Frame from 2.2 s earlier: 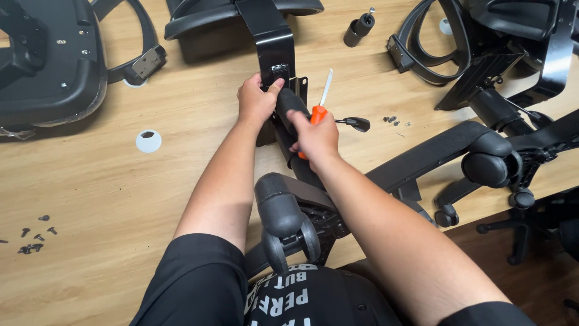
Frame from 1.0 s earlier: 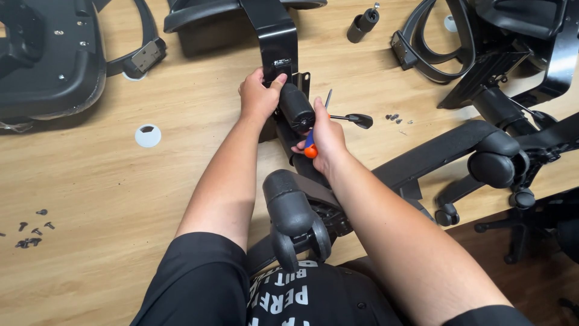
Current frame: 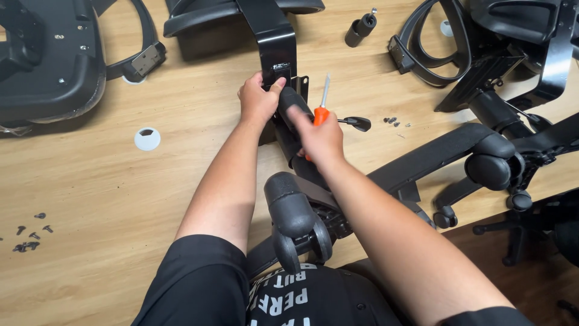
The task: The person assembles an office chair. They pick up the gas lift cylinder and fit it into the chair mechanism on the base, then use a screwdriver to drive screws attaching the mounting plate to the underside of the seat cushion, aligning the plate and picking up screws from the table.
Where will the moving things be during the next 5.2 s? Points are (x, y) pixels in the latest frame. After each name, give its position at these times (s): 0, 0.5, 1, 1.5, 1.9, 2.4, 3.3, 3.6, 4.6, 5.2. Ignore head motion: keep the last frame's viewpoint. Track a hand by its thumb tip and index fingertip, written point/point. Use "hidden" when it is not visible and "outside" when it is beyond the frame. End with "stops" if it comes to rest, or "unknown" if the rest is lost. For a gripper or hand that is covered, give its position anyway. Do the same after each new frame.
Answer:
orange and blue screwdriver: (320, 116) (322, 115) (320, 113) (322, 114) (321, 120) (322, 115) (323, 107) (309, 106) (325, 109) (319, 107)
right hand: (300, 107)/(303, 124) (298, 107)/(305, 122) (289, 115)/(314, 121) (304, 103)/(303, 118) (304, 104)/(300, 118) (299, 103)/(302, 116) (289, 112)/(314, 106) (286, 114)/(318, 106) (300, 104)/(303, 120) (288, 109)/(304, 114)

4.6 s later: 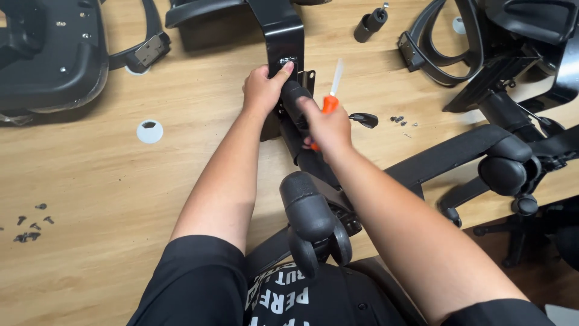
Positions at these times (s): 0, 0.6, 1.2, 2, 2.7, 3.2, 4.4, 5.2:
orange and blue screwdriver: (329, 105) (323, 103) (300, 107) (320, 102) (319, 100) (327, 100) (332, 148) (327, 142)
left hand: (290, 64)/(282, 76) (290, 64)/(281, 76) (290, 65)/(281, 78) (289, 62)/(282, 72) (291, 62)/(282, 74) (291, 63)/(283, 73) (289, 75)/(297, 88) (289, 75)/(295, 86)
right hand: (304, 100)/(306, 116) (292, 104)/(308, 110) (288, 119)/(313, 102) (288, 107)/(311, 98) (288, 105)/(308, 106) (295, 100)/(310, 104) (334, 156)/(338, 156) (328, 146)/(333, 152)

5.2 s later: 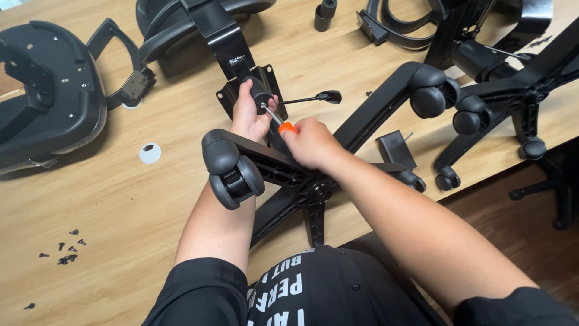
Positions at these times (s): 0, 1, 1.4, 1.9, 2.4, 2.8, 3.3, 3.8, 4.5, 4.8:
orange and blue screwdriver: (287, 129) (286, 132) (283, 133) (285, 131) (288, 131) (269, 147) (147, 140) outside (80, 232) (86, 200)
left hand: (249, 79)/(260, 87) (277, 111)/(283, 111) (275, 111)/(286, 112) (279, 117)/(289, 112) (285, 114)/(293, 113) (266, 128)/(279, 128) (143, 125)/(171, 111) (24, 196)/(57, 169) (91, 215)/(105, 208) (73, 204)/(80, 199)
right hand: (287, 132)/(296, 136) (289, 153)/(299, 128) (284, 147)/(298, 141) (288, 143)/(294, 137) (290, 137)/(292, 150) (284, 152)/(296, 149) (220, 131)/(231, 125) (50, 249)/(63, 213) (117, 226)/(122, 227) (122, 198)/(128, 199)

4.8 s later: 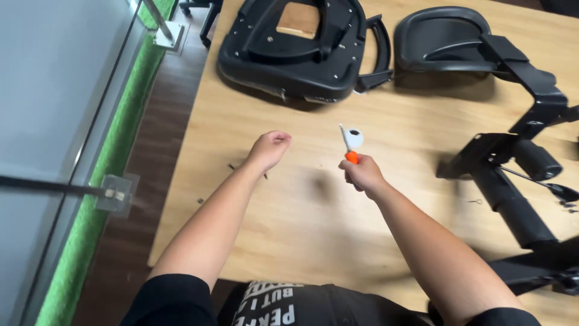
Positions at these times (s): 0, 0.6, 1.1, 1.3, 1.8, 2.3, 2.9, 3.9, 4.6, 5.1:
orange and blue screwdriver: (351, 157) (337, 69) (341, 49) (344, 50) (359, 88) (356, 158) (336, 182) stops
black seat cushion: (293, 43) (293, 43) (295, 42) (294, 44) (298, 66) (292, 83) (292, 83) (279, 86) (285, 101) (309, 128)
black loop armrest with mounting plate: (312, 38) (312, 38) (312, 42) (313, 45) (318, 70) (315, 67) (359, 80) (387, 163) (386, 159) (405, 174)
black loop armrest with mounting plate: (378, 54) (378, 54) (378, 54) (376, 56) (376, 72) (326, 54) stops
left hand: (290, 140)/(290, 138) (291, 78)/(287, 56) (291, 74)/(288, 64) (290, 77)/(287, 65) (287, 104)/(285, 92) (286, 104)/(282, 95) (330, 124)/(326, 117) (269, 121)/(271, 140) (270, 150)/(272, 155) (294, 185)/(296, 182)
right hand: (342, 164)/(342, 167) (342, 98)/(343, 112) (337, 87)/(340, 96) (338, 92)/(342, 102) (342, 124)/(345, 132) (351, 166)/(348, 176) (351, 172)/(354, 177) (406, 143)/(387, 149) (396, 146)/(379, 151) (409, 167)/(400, 165)

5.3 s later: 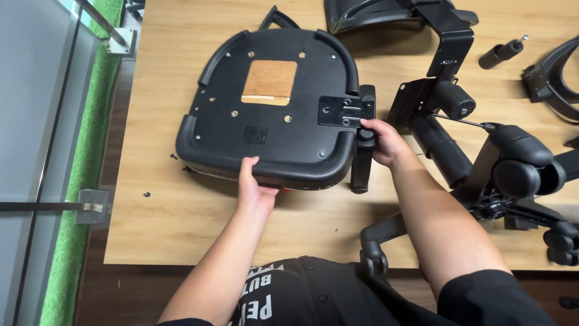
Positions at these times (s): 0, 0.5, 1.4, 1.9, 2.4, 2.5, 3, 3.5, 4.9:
black loop armrest with mounting plate: (364, 129) (367, 132) (365, 126) (362, 125) (357, 121) (356, 122) (355, 111) (354, 106) (356, 95)
small black screw: hidden hidden hidden hidden hidden hidden (166, 143) (218, 140) (228, 142)
left hand: (254, 157)/(261, 157) (261, 162)/(270, 164) (258, 160)/(265, 193) (210, 167)/(201, 182) (185, 159)/(186, 148) (186, 160)/(190, 153) (170, 140)/(169, 138) (219, 139)/(222, 136) (228, 142)/(231, 140)
right hand: (363, 120)/(355, 122) (364, 121)/(359, 123) (364, 120)/(361, 120) (360, 121)/(356, 119) (356, 119)/(352, 116) (355, 121)/(351, 117) (348, 119)/(346, 114) (347, 114)/(346, 107) (339, 100)/(345, 95)

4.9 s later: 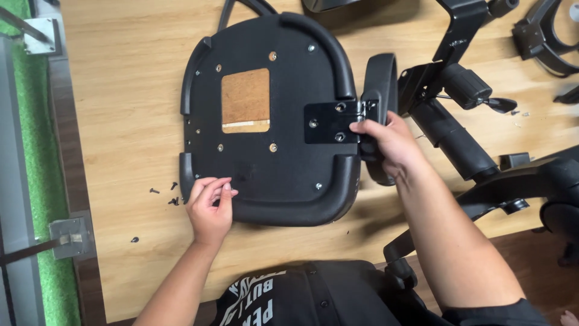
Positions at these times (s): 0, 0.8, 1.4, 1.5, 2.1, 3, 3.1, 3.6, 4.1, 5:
black seat cushion: (270, 121) (228, 90) (223, 79) (221, 82) (218, 96) (221, 94) (222, 94) (218, 96) (212, 96) (210, 103)
black loop armrest with mounting plate: (375, 118) outside outside outside outside outside outside outside outside outside
small black screw: (227, 184) (257, 165) (229, 110) (182, 81) (127, 2) (180, 87) (190, 97) (176, 73) stops
left hand: (227, 184)/(230, 180) (256, 167)/(256, 163) (234, 118)/(226, 110) (185, 83)/(175, 83) outside/(127, 5) (184, 92)/(170, 87) (189, 101)/(176, 96) (182, 78)/(168, 73) (173, 73)/(163, 65) (170, 88)/(170, 75)
right hand: (356, 126)/(359, 115) (284, 29)/(290, 2) (241, 13)/outside (236, 19)/outside (238, 35)/outside (233, 36)/outside (232, 38)/outside (225, 45)/outside (220, 46)/outside (215, 54)/outside

